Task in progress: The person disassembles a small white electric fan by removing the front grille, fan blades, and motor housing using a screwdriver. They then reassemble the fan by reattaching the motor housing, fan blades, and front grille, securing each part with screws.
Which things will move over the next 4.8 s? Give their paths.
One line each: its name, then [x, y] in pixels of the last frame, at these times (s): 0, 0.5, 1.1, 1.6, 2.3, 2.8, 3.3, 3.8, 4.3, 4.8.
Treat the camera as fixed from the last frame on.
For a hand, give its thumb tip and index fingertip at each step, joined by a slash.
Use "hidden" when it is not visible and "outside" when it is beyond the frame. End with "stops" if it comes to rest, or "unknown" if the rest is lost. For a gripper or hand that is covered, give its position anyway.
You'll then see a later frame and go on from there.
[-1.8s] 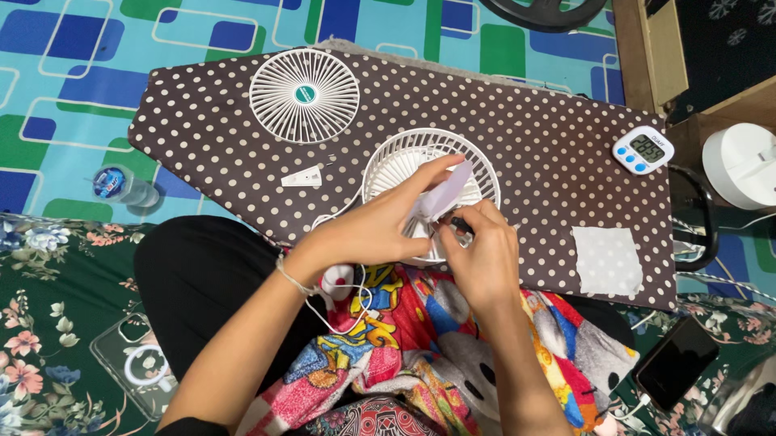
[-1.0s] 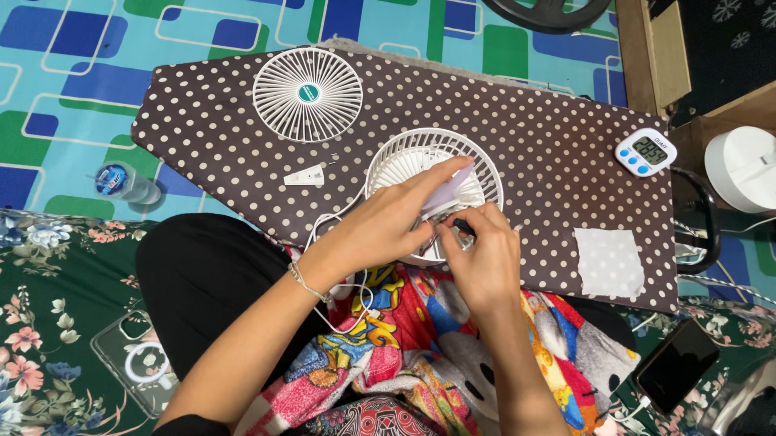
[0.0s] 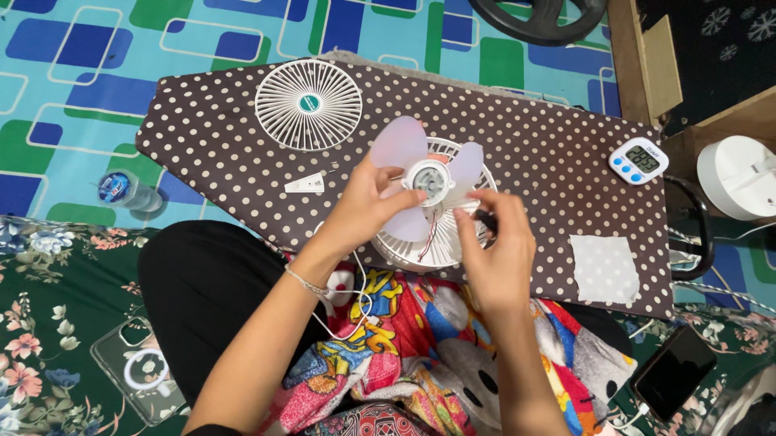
translucent three-blade fan propeller: [424, 173] [435, 191] [442, 174] [437, 185] [428, 183] [413, 189] [444, 196] [447, 192] [443, 193] [433, 175]
small black-handled screwdriver: [484, 220] [512, 222] [515, 226] [477, 250] [471, 306] [487, 307] [526, 250] [534, 250] [532, 254] [495, 327]
round white plastic motor housing: [428, 182] [439, 198] [437, 182] hidden hidden hidden hidden hidden hidden hidden
small round metal motor: [428, 182] [438, 200] [434, 183] hidden hidden hidden hidden hidden hidden hidden
left hand: [424, 196]/[410, 144] [424, 193]/[441, 195] [419, 161]/[431, 146] [414, 187]/[426, 157] [402, 187]/[423, 147] [380, 178]/[410, 148] [404, 203]/[438, 180] [417, 224]/[437, 170] [417, 223]/[439, 206] [405, 215]/[432, 180]
right hand: [460, 211]/[473, 195] [476, 209]/[495, 178] [486, 200]/[493, 200] [461, 230]/[452, 211] [427, 293]/[419, 283] [449, 280]/[441, 266] [499, 229]/[488, 237] [507, 229]/[493, 239] [505, 232]/[489, 242] [457, 304]/[442, 300]

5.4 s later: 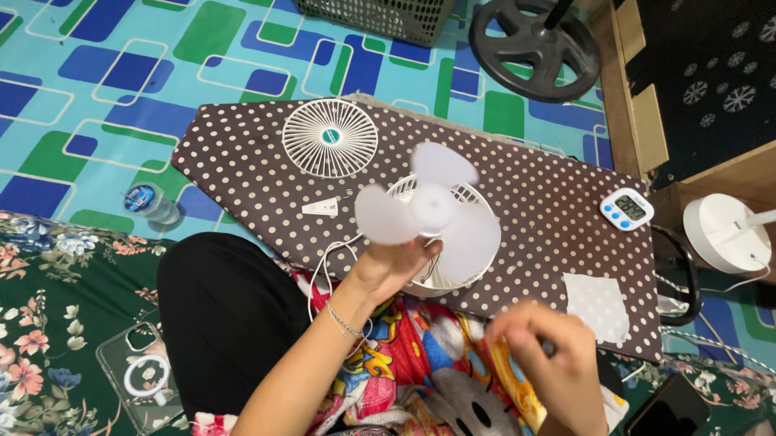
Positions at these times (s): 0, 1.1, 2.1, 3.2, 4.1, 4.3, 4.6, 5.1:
translucent three-blade fan propeller: [433, 206] [447, 197] [454, 204] [443, 195] [454, 203] [454, 197] stops
small black-handled screwdriver: [547, 346] hidden [496, 245] [524, 262] [487, 253] [484, 244] [488, 247] [521, 216]
round white plastic motor housing: hidden [425, 206] [437, 218] hidden [437, 210] [438, 205] [444, 205] [445, 202]
left hand: [408, 239]/[422, 208] [429, 230]/[442, 195] [426, 205]/[455, 196] [455, 228]/[431, 180] [452, 227]/[438, 195] [451, 225]/[418, 180] [456, 221]/[431, 189] [448, 222]/[448, 183]
right hand: [494, 332]/[491, 287] [447, 375]/[434, 369] [483, 225]/[468, 243] [509, 246]/[513, 238] [469, 232]/[474, 213] [473, 226]/[476, 214] [478, 220]/[483, 220] [517, 215]/[524, 206]

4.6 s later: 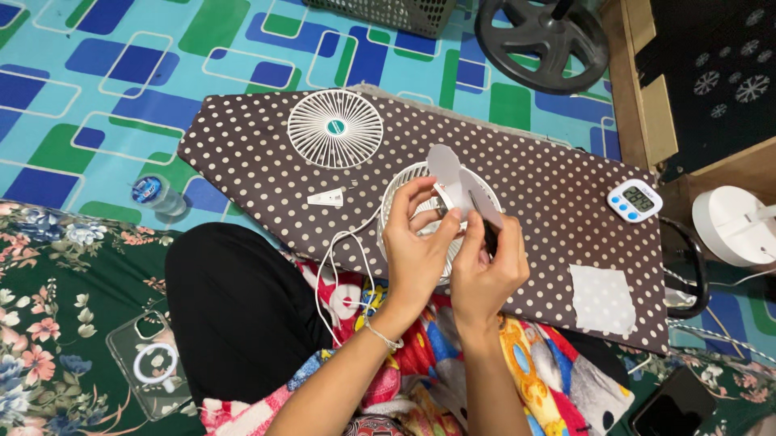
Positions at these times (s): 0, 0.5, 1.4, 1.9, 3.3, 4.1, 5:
translucent three-blade fan propeller: [462, 189] [460, 187] [562, 188] [555, 191] [595, 201] [472, 153] [410, 109]
small black-handled screwdriver: [489, 239] [522, 208] [511, 246] [511, 246] [511, 246] hidden hidden
round white plastic motor housing: [444, 197] [445, 194] [531, 200] [524, 197] [427, 174] [393, 165] [362, 132]
small round metal motor: hidden [437, 194] [524, 200] [518, 198] hidden hidden hidden
left hand: [457, 214]/[431, 182] [448, 215]/[447, 175] [528, 227]/[535, 179] [527, 216]/[526, 168] [422, 152]/[424, 166] [371, 156]/[411, 154] [342, 123]/[379, 124]
right hand: [478, 212]/[483, 211] [518, 207]/[526, 198] [543, 226]/[590, 181] [539, 201]/[539, 182] [608, 197]/[601, 180] [487, 156]/[484, 133] [435, 139]/[412, 121]

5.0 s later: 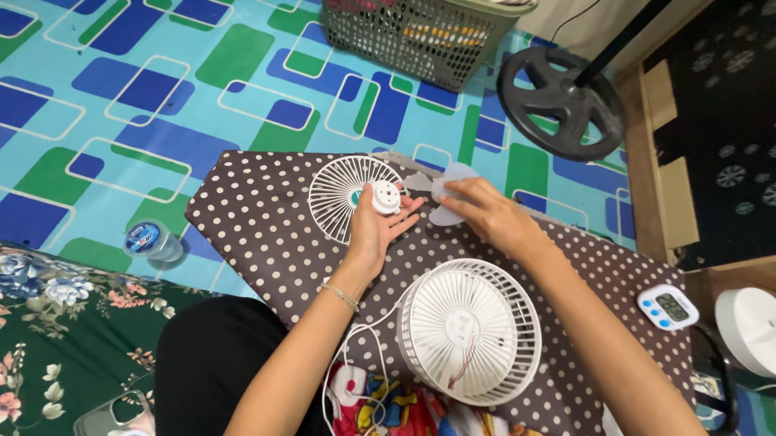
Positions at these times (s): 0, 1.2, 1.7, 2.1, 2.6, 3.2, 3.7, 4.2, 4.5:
small black-handled screwdriver: hidden [532, 317] [574, 315] [529, 357] [551, 393] [528, 410] [518, 399] [503, 346] [496, 337]
round white plastic motor housing: [384, 196] [486, 251] [492, 296] [502, 318] [496, 343] [471, 351] [467, 351] [457, 312] [459, 315]
small round metal motor: hidden hidden hidden [490, 318] [483, 345] hidden hidden hidden hidden
left hand: [364, 185]/[403, 188] [469, 233]/[509, 235] [474, 281]/[511, 276] [507, 340]/[498, 287] [503, 368]/[494, 313] [456, 330]/[499, 335] [454, 330]/[494, 336] [466, 320]/[478, 292] [465, 322]/[478, 296]
right hand: [463, 216]/[441, 197] [517, 308]/[534, 309] [573, 320]/[575, 317] [527, 362]/[523, 342] [531, 385]/[538, 360] [523, 399]/[530, 396] [512, 389]/[520, 386] [498, 348]/[499, 340] [506, 340]/[497, 331]

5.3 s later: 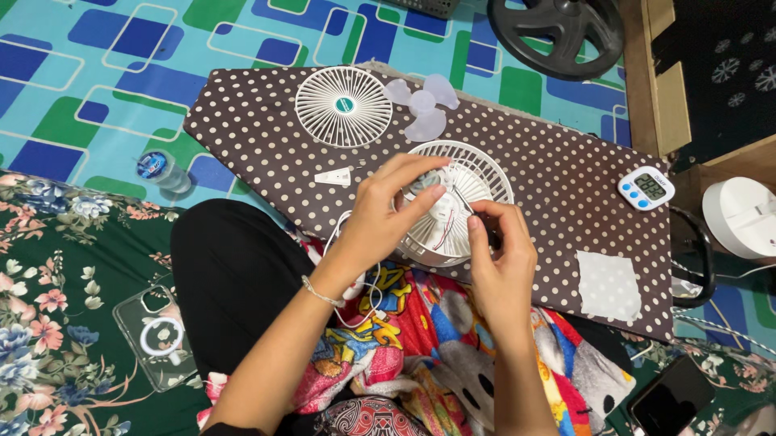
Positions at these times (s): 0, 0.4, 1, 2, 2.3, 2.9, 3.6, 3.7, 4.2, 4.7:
small black-handled screwdriver: [478, 218] [439, 165] [360, 178] [353, 167] [350, 169] [361, 164] [360, 141] [361, 141] [363, 152] [368, 163]
round white plastic motor housing: [429, 184] [384, 152] [326, 154] [328, 149] [327, 150] [330, 148] [334, 149] [336, 150] [315, 138] [325, 147]
small round metal motor: [426, 185] [383, 152] [323, 154] [327, 149] [326, 150] [328, 148] hidden hidden hidden hidden
left hand: [437, 194]/[442, 162] [402, 171]/[388, 124] [342, 172]/[324, 130] [341, 169]/[325, 126] [341, 167]/[324, 125] [341, 157]/[325, 127] [333, 140]/[342, 140] [335, 141]/[343, 141] [292, 124]/[318, 127] [298, 137]/[340, 132]
right hand: [475, 219]/[476, 211] [439, 170]/[440, 156] [357, 182]/[363, 172] [355, 177]/[359, 171] [356, 177]/[358, 170] [361, 173]/[363, 165] [341, 134]/[348, 132] [345, 137]/[353, 137] [354, 154]/[360, 150] [338, 171]/[356, 144]

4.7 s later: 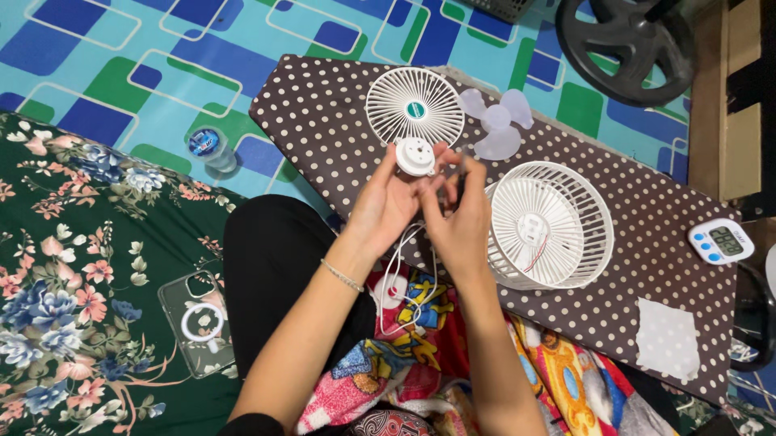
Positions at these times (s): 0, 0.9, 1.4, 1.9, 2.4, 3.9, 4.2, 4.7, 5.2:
small black-handled screwdriver: [461, 182] [485, 196] [491, 198] [495, 199] [502, 196] [469, 202] [457, 192] [411, 115] [397, 91]
round white plastic motor housing: [415, 156] [455, 190] [459, 190] [460, 182] [463, 179] [443, 182] [428, 172] [386, 110] [380, 86]
small round metal motor: hidden [453, 193] [456, 191] [444, 186] [422, 172] [399, 165] [368, 157] [343, 98] [346, 77]
left hand: [390, 143]/[432, 143] [455, 216]/[455, 181] [450, 211]/[454, 179] [438, 197]/[429, 169] [402, 183]/[419, 154] [383, 174]/[395, 144] [361, 170]/[361, 149] [355, 115]/[332, 74] [355, 94]/[331, 52]
right hand: [427, 184]/[452, 160] [473, 196]/[461, 200] [475, 196]/[462, 200] [478, 190]/[466, 193] [481, 193]/[474, 188] [426, 204]/[463, 173] [415, 196]/[446, 161] [384, 136]/[399, 98] [375, 105]/[393, 78]

